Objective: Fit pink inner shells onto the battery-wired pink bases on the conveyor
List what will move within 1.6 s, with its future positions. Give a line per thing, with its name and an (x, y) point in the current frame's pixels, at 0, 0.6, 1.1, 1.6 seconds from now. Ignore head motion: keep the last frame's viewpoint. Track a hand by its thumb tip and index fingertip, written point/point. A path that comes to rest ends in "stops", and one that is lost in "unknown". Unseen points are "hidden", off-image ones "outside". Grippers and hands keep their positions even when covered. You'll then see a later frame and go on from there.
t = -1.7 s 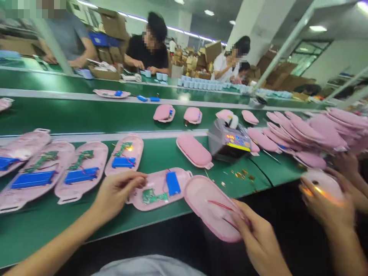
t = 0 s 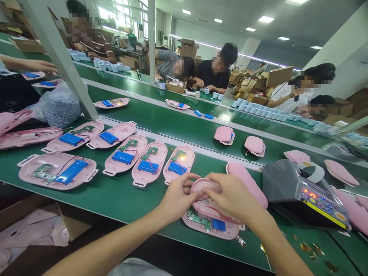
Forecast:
left hand: (205, 193)/(202, 180) (210, 187)/(204, 181) stops
right hand: (207, 187)/(205, 187) (326, 221)/(306, 224) (311, 213)/(303, 216) (322, 220)/(304, 215)

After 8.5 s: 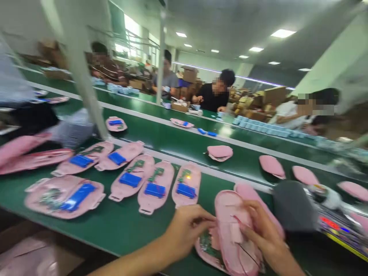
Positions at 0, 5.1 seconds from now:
pink padded inner shell with red wires: (236, 232) (234, 220)

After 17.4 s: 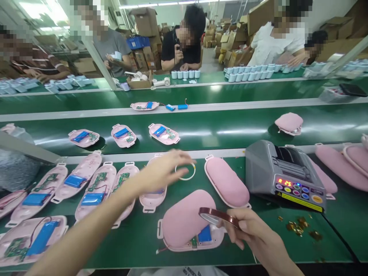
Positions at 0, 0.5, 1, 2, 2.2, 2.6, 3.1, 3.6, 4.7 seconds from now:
amber tape roll: (219, 219) (210, 214) (202, 210) (187, 198) (199, 205) (197, 209) (194, 211) (187, 213) (191, 215)
pink base with blue battery: (164, 133) (165, 136) (76, 174) (101, 191) stops
left hand: (186, 169)/(196, 165) (165, 138)/(171, 131) (86, 180)/(106, 152) (177, 181)/(178, 192) (189, 192)/(190, 195) (185, 208)/(190, 205) (186, 207)/(191, 209) (182, 210)/(188, 211) (180, 216)/(187, 212)

